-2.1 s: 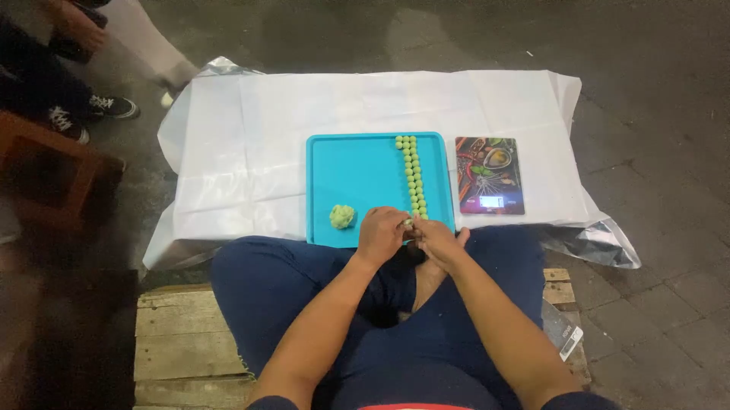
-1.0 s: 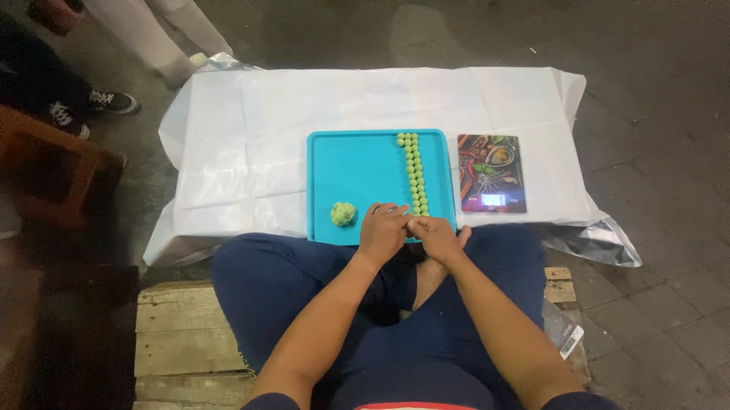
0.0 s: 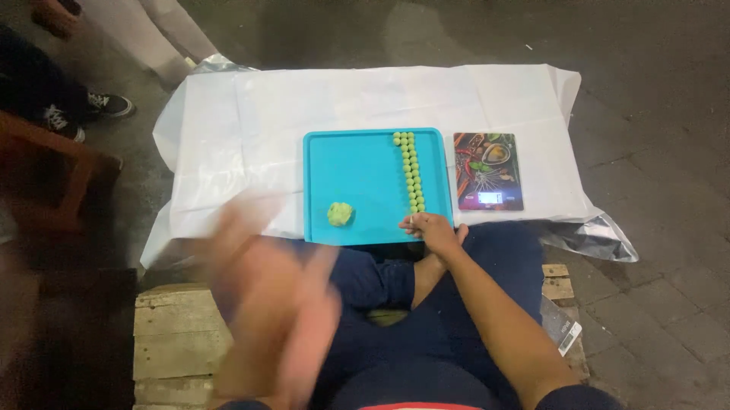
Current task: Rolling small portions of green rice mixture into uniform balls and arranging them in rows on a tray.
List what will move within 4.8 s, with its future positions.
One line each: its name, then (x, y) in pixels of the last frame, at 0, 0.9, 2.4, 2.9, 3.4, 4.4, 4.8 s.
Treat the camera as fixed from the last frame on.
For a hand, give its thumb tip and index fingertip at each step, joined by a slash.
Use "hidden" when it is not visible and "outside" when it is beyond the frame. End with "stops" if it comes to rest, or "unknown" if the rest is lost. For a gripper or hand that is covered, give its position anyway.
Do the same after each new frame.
left hand: (328, 233)/(243, 224) (345, 268)/(321, 249) (367, 205)/(402, 206) (384, 227)/(378, 199) (348, 210)/(377, 206) (357, 272)/(368, 221) (346, 263)/(365, 209)
right hand: (415, 212)/(404, 220) (407, 216)/(401, 221) (383, 239)/(381, 212) (362, 267)/(371, 206) (362, 262)/(368, 212) (357, 276)/(368, 225) (353, 269)/(365, 223)

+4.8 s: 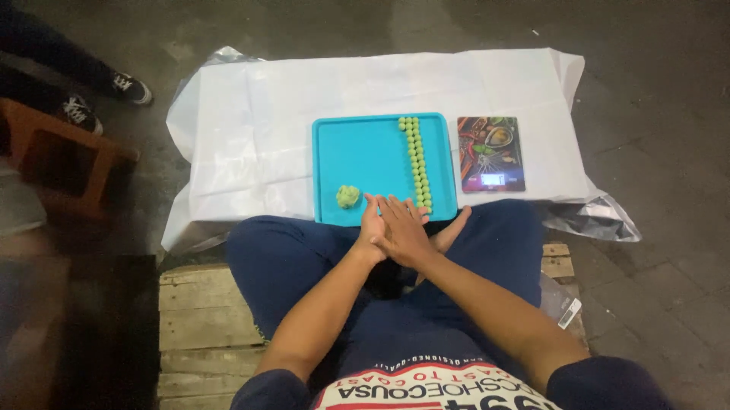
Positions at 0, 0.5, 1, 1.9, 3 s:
left hand: (359, 238)/(376, 188) (362, 187)/(410, 181) (356, 184)/(412, 179) (366, 229)/(390, 174) (379, 232)/(391, 184)
right hand: (365, 244)/(377, 201) (360, 271)/(359, 215) (362, 274)/(360, 213) (361, 250)/(374, 189) (360, 271)/(361, 205)

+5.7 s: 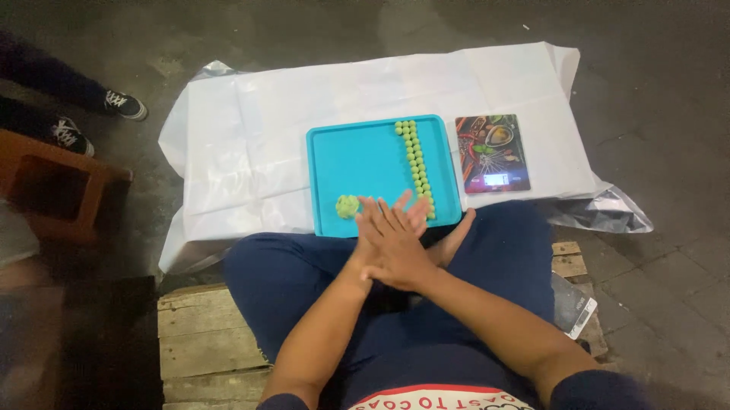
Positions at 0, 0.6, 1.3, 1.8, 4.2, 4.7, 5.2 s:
left hand: (348, 249)/(372, 202) (348, 195)/(401, 183) (365, 197)/(415, 193) (357, 194)/(416, 197) (358, 263)/(367, 203) (366, 198)/(422, 199) (354, 229)/(388, 187)
right hand: (367, 271)/(370, 209) (367, 273)/(363, 214) (379, 230)/(388, 182) (377, 239)/(388, 189) (369, 257)/(377, 194) (364, 263)/(373, 196) (368, 252)/(385, 186)

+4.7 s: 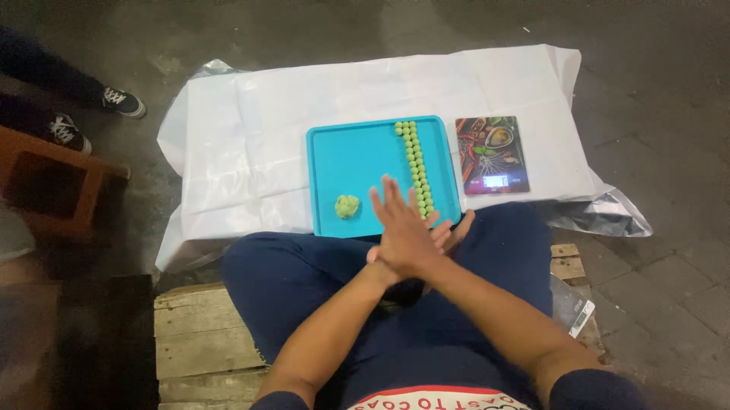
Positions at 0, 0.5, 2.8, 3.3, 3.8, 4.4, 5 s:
left hand: (368, 195)/(424, 198) (357, 227)/(390, 184) (348, 239)/(379, 198) (353, 259)/(372, 194) (368, 253)/(370, 201) (368, 261)/(367, 202) (363, 264)/(367, 210)
right hand: (366, 261)/(375, 193) (369, 249)/(387, 184) (369, 272)/(371, 209) (364, 274)/(368, 209) (374, 248)/(384, 191) (373, 254)/(381, 196) (370, 274)/(370, 217)

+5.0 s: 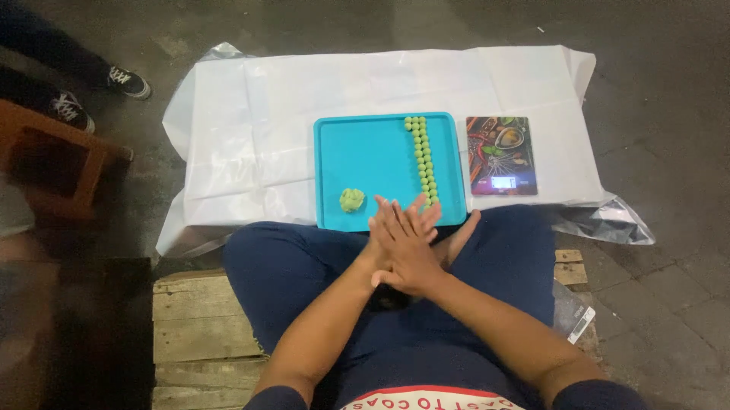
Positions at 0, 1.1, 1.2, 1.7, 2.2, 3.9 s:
left hand: (368, 259)/(374, 205) (359, 261)/(379, 193) (352, 220)/(396, 184) (358, 243)/(390, 191) (358, 249)/(383, 180) (391, 223)/(403, 180)
right hand: (374, 269)/(376, 212) (364, 277)/(371, 210) (365, 286)/(366, 218) (369, 278)/(372, 214) (363, 274)/(368, 207) (368, 258)/(377, 191)

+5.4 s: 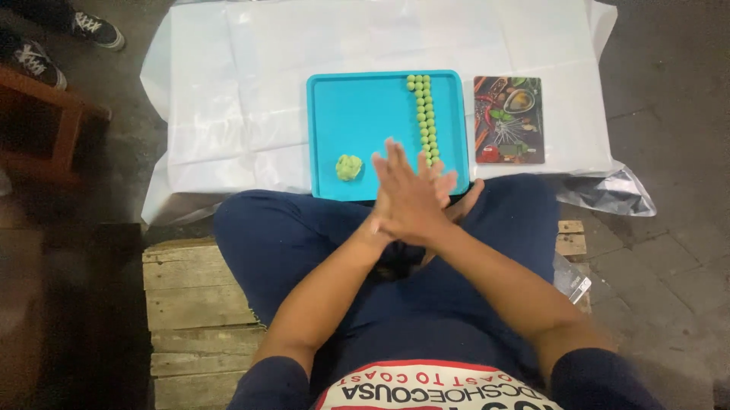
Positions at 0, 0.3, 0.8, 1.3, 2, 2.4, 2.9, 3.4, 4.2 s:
small green rice ball: hidden (392, 180) (390, 184) (393, 165) (407, 88) (409, 89) stops
large lump of green rice mixture: (349, 167) (349, 167) (349, 167) (349, 167) (349, 167) (349, 167) (347, 168) (384, 177) hidden
left hand: (369, 230)/(380, 149) (355, 146)/(417, 142) (353, 145)/(416, 140) (339, 151)/(374, 139) (352, 150)/(378, 142) (351, 149)/(373, 140) (345, 149)/(364, 138) (383, 149)/(378, 147) (391, 154)/(383, 182)
right hand: (388, 205)/(401, 135) (452, 184)/(431, 128) (400, 198)/(396, 168) (392, 172)/(395, 160) (408, 99)/(411, 91) (389, 108)/(395, 98) (357, 174)/(364, 150) (381, 186)/(389, 180) (389, 181)/(390, 181)

